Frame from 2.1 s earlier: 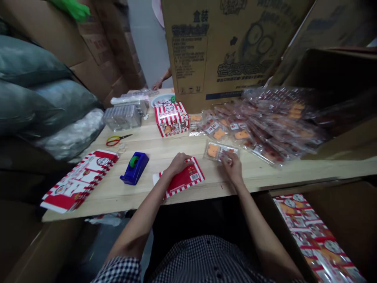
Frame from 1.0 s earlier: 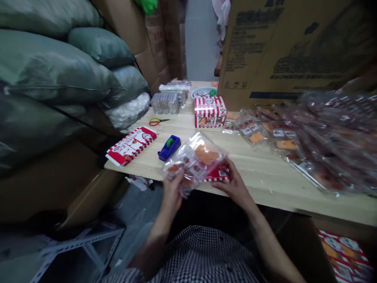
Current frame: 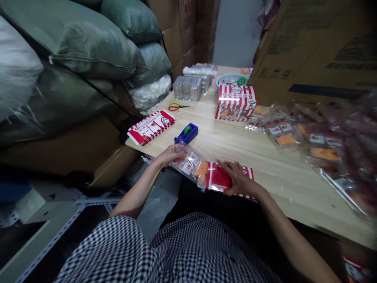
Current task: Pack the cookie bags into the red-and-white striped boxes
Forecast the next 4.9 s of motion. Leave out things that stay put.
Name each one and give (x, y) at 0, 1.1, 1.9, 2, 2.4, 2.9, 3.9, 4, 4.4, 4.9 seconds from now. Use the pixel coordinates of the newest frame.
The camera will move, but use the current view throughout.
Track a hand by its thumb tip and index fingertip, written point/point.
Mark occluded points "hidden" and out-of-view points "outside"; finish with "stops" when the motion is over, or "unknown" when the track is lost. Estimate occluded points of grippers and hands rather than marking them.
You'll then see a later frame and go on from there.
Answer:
red-and-white striped box: (229, 180) (228, 180) (231, 177) (230, 177) (228, 175) (240, 167) (254, 176) (255, 175) (250, 175) (224, 227)
clear cookie bag: (190, 165) (184, 178) (200, 169) (201, 168) (212, 161) (235, 154) (252, 169) (254, 170) (251, 165) hidden
left hand: (188, 157)/(187, 152) (179, 177)/(178, 172) (195, 162)/(191, 155) (192, 161)/(191, 155) (210, 162)/(216, 158) (236, 165)/(219, 136) (241, 162)/(242, 150) (242, 164)/(241, 150) (239, 161)/(243, 155) unknown
right hand: (226, 192)/(218, 161) (225, 192)/(218, 163) (228, 190)/(224, 162) (225, 189)/(223, 162) (217, 185)/(225, 158) (229, 175)/(273, 161) (272, 176)/(270, 164) (272, 175)/(272, 165) (269, 169)/(270, 164) (246, 200)/(241, 191)

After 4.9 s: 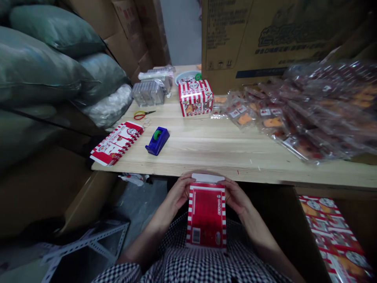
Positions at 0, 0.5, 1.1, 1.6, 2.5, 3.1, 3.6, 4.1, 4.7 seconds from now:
red-and-white striped box: (207, 214) (205, 212) (206, 210) (206, 211) (205, 213) (204, 211) (205, 209) (205, 168) (205, 159)
right hand: (221, 182)/(216, 175) (219, 187)/(213, 182) (216, 181)/(210, 178) (212, 181)/(212, 181) (214, 186)/(207, 181) (212, 185)/(205, 180) (215, 185)/(209, 179) (218, 172)/(212, 164) (216, 167)/(207, 154)

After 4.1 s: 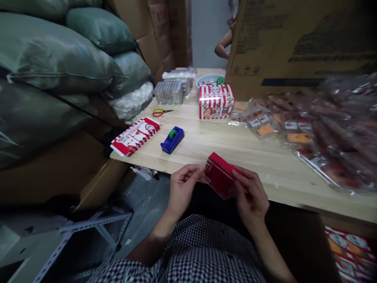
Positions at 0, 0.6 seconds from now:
red-and-white striped box: (223, 176) (224, 167)
left hand: (200, 169)/(202, 167) (224, 165)/(211, 149)
right hand: (236, 183)/(231, 173) (234, 177)/(228, 163)

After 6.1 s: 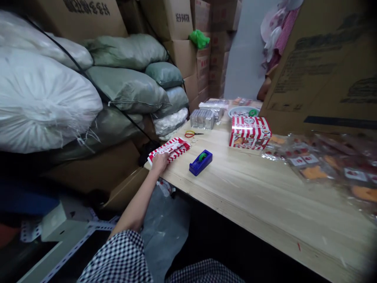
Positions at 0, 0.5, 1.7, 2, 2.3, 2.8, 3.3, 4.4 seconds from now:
red-and-white striped box: (169, 150) (253, 225) (267, 263) (266, 265) (264, 261) (248, 263) (248, 260) (254, 269)
left hand: (167, 155)/(166, 157) (225, 206)/(225, 195) (244, 220)/(240, 201) (242, 222)/(239, 202) (240, 214)/(241, 205) (233, 216)/(234, 220) (238, 215)/(242, 210) (245, 223)/(251, 221)

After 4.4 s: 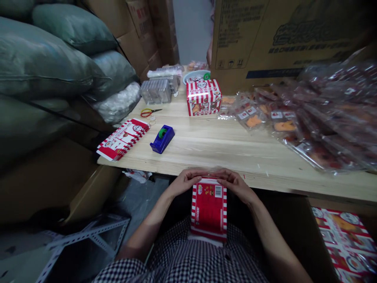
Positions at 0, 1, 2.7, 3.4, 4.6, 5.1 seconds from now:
red-and-white striped box: (209, 208) (210, 210) (218, 191) (213, 164) (204, 159) (219, 176)
left hand: (203, 178)/(209, 175) (202, 187)/(208, 176) (154, 150)/(153, 153) (209, 166)/(207, 173) (202, 162)/(210, 171) (209, 164)/(209, 157)
right hand: (219, 181)/(216, 176) (222, 185)/(215, 179) (232, 174)/(232, 168) (217, 180)/(211, 173) (212, 180)/(202, 176) (249, 158)/(248, 157)

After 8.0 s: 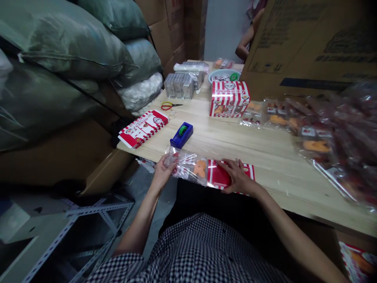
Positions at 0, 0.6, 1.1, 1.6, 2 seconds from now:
red-and-white striped box: (230, 175) (232, 176) (231, 175) (227, 171) (239, 163)
clear cookie bag: (187, 166) (193, 170) (197, 167) (206, 160) (234, 154)
left hand: (179, 162)/(174, 154) (186, 169)/(181, 157) (188, 163)/(185, 154) (209, 164)/(212, 159) (234, 166)/(240, 150)
right hand: (224, 190)/(217, 162) (225, 190)/(218, 163) (225, 187)/(220, 161) (217, 182)/(219, 155) (222, 175)/(261, 158)

